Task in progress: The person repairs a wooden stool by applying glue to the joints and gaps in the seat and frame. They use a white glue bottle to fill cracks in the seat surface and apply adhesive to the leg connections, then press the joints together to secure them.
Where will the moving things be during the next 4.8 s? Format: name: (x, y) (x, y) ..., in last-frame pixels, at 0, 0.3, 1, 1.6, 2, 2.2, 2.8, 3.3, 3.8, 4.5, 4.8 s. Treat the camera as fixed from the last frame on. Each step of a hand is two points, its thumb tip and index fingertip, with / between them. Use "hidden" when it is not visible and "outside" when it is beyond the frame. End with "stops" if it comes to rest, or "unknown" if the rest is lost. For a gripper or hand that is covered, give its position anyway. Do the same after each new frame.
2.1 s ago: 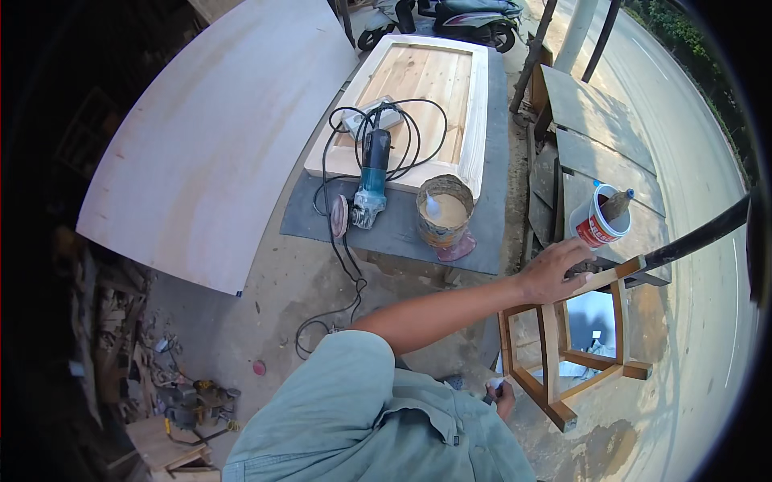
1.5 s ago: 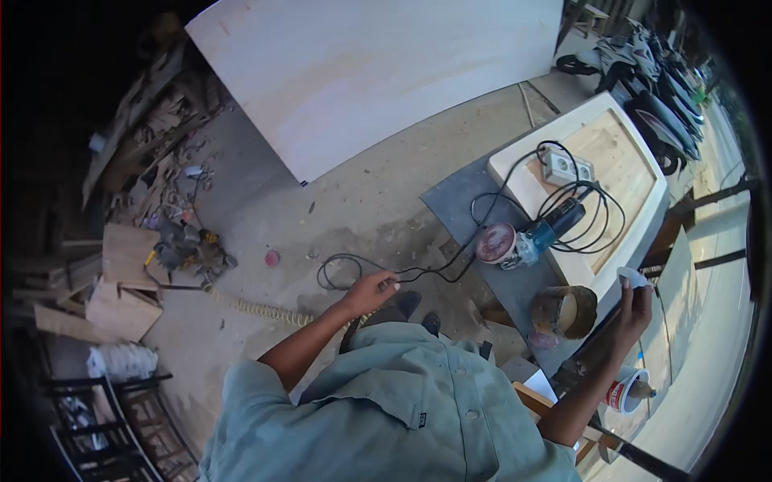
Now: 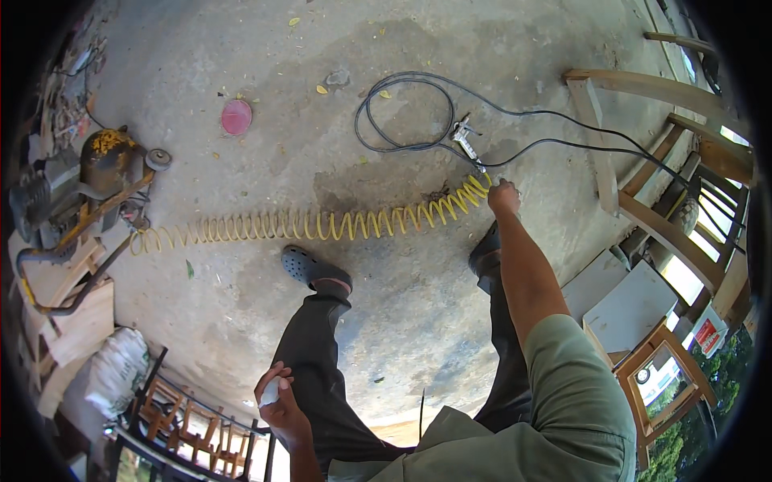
small white glue bottle: (270, 392) (306, 375) outside hidden hidden hidden hidden hidden hidden hidden hidden
metal air blow gun with yellow coiled hose: (464, 139) (458, 132) (632, 358) (626, 363) (630, 358) (626, 362) (626, 346) (627, 338) (630, 334) hidden hidden
left hand: (283, 379)/(278, 368) (321, 363)/(310, 354) outside unknown
right hand: (493, 186)/(501, 184) (462, 155)/(471, 134) (644, 354)/(633, 351) (636, 365)/(624, 359) (641, 359)/(629, 354) (636, 362)/(623, 361) (633, 346)/(625, 348) (643, 337)/(632, 333) (637, 340)/(627, 340) unknown

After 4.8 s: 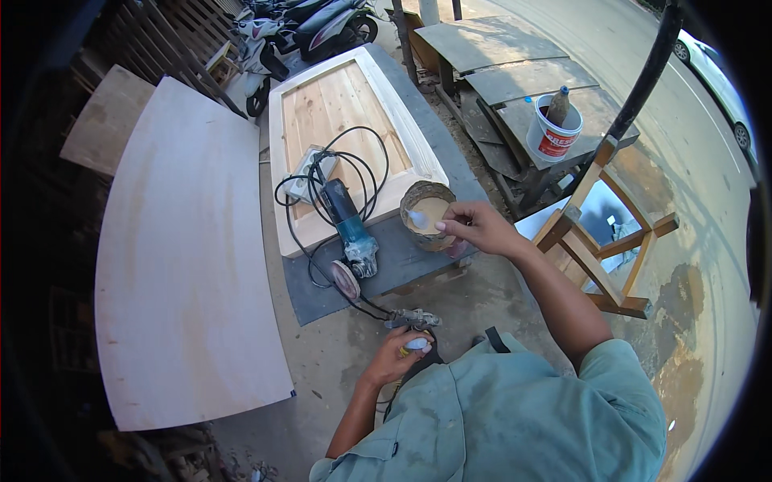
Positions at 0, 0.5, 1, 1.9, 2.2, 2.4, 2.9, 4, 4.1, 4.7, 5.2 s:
small white glue bottle: (416, 345) (410, 326) (413, 318) (399, 329) (398, 325) (397, 326) (393, 326) (404, 327) stops
metal air blow gun with yellow coiled hose: (414, 319) (412, 304) (423, 298) (404, 312) (403, 310) (401, 312) (398, 311) (408, 310) stops
left hand: (428, 351)/(429, 339) (416, 333)/(420, 325) (420, 326)/(425, 319) (406, 341)/(411, 334) (405, 338)/(411, 330) (403, 338)/(409, 331) (400, 339)/(407, 332) (409, 338)/(416, 332) stops
right hand: (440, 236)/(438, 228) (444, 224)/(445, 224) (454, 205)/(453, 204) (547, 292)/(549, 292) (532, 295)/(547, 291) (529, 298)/(550, 294) (528, 295)/(552, 295) (530, 300)/(549, 291) stops

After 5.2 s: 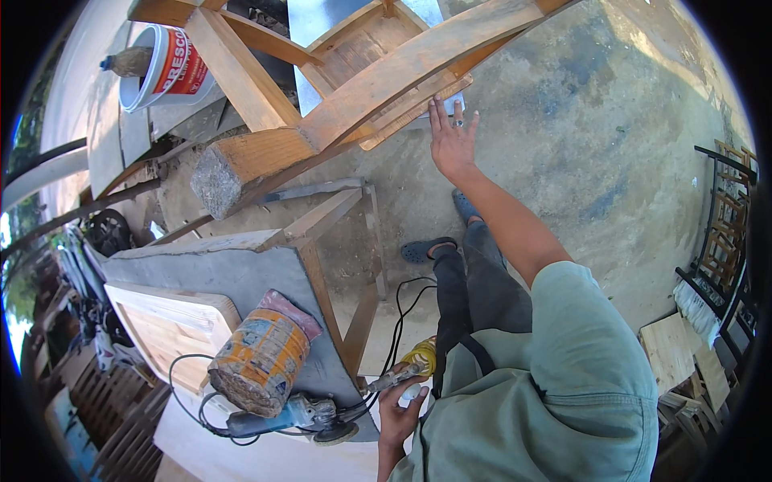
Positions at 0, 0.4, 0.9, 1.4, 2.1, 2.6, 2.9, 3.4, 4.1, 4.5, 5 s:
small white glue bottle: (409, 395) (407, 396) (406, 397) (411, 392) (413, 356) (415, 340) (422, 337) (453, 118) (451, 117) stops
metal air blow gun with yellow coiled hose: (391, 378) (390, 379) (387, 380) (391, 376) (396, 328) (397, 304) (387, 299) (387, 325) stops
left hand: (428, 390)/(424, 377) (426, 391)/(422, 379) (425, 392)/(420, 380) (431, 388)/(427, 377) (432, 354)/(428, 342) (429, 341)/(426, 321) (431, 338)/(419, 312) (428, 346)/(416, 325) stops
right hand: (436, 136)/(436, 103) (434, 138)/(434, 104) (432, 124)/(439, 96) (408, 149)/(411, 134) (419, 258)/(411, 245) (432, 349)/(420, 332) (436, 334)/(427, 312) (448, 123)/(453, 123) (443, 121)/(449, 122) stops

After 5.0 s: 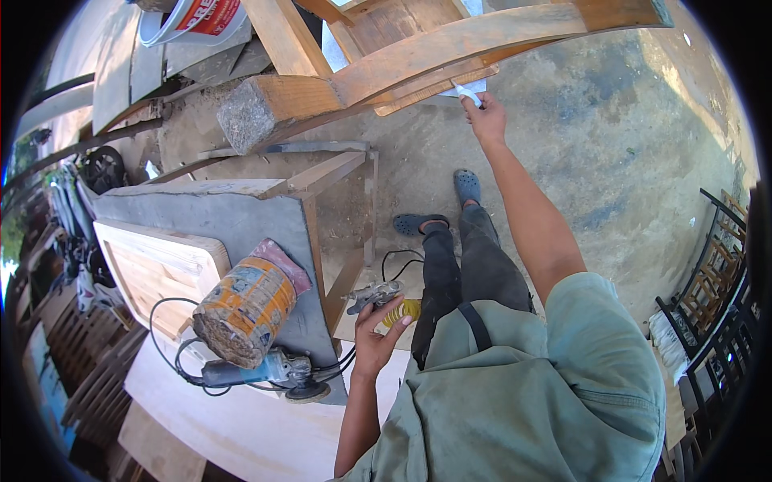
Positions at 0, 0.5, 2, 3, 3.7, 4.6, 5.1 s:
small white glue bottle: (468, 95) (445, 159) (251, 334) stops
metal air blow gun with yellow coiled hose: (374, 295) (379, 317) (277, 452) (251, 373) (268, 399) stops
wooden stool: (404, 43) (404, 43) (404, 43) (404, 43) (404, 43) outside outside
left hand: (409, 319)/(401, 297) (405, 329)/(404, 323) (299, 443)/(313, 445) (262, 368)/(266, 369) (344, 325)/(354, 310) (389, 129)/(361, 108) (385, 104)/(363, 89)
right hand: (462, 98)/(468, 101) (443, 170)/(449, 159) (457, 223)/(461, 220) (528, 222)/(531, 223) (552, 258)/(553, 257) (533, 87)/(526, 59) (537, 42)/(523, 14)

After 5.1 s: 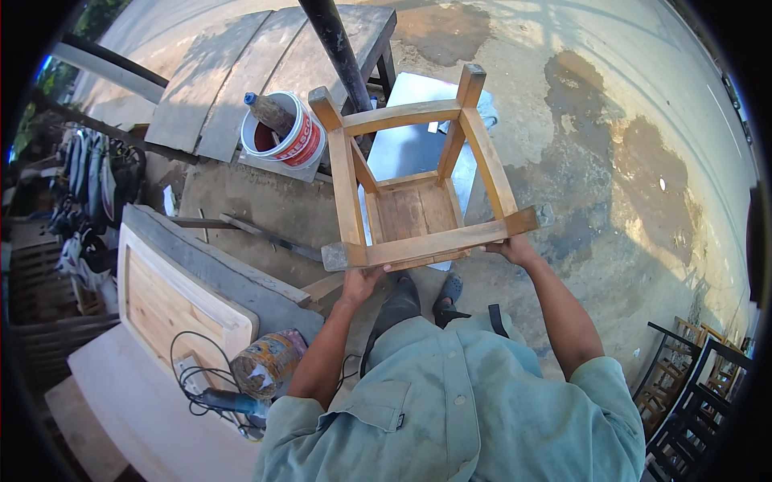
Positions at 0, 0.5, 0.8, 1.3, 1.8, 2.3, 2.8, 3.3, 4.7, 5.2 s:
wooden stool: (416, 190) (476, 197) (512, 217) (510, 202) (494, 212) (424, 178) (428, 171) (423, 176) stops
left hand: (384, 267)/(373, 251) (408, 179)/(397, 178) (329, 175)/(400, 149) (410, 273)/(396, 220) (390, 114)/(389, 111) (364, 90)/(361, 101) (377, 97)/(371, 105) (260, 171)/(262, 161) (504, 237)/(491, 183) (434, 299)/(431, 270)
right hand: (487, 249)/(487, 227) (590, 148)/(562, 135) (681, 148)/(648, 133) (634, 94)/(612, 93) (638, 162)/(581, 133) (538, 126)/(490, 122) (530, 144)/(494, 146) (491, 386)/(495, 376) (518, 320)/(516, 316) (516, 352)/(516, 349)

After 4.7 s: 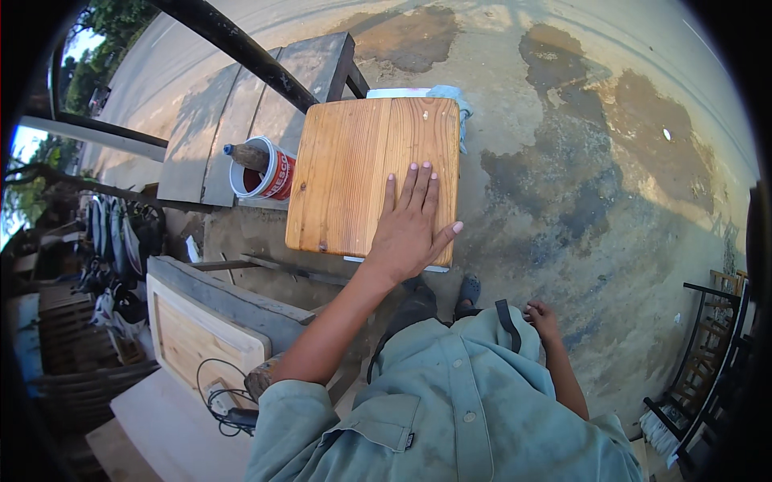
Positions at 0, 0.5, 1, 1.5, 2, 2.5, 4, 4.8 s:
light blue rag: (451, 102) (451, 102) (451, 102) (451, 102) (451, 102) (453, 123) (396, 133) (476, 165)
left hand: (456, 224)/(431, 175) (398, 297)/(387, 270) (369, 323)/(354, 309) (399, 350)/(412, 353) (352, 299)/(360, 295) (249, 225)/(247, 223) (301, 199)/(291, 194) (305, 188)/(290, 189)
right hand: (530, 308)/(528, 304) (540, 342)/(540, 339) (545, 323)/(546, 322) (541, 306)/(541, 302) (501, 182)/(503, 172) (459, 115)/(455, 114) (379, 125)/(376, 103) (452, 200)/(464, 166)

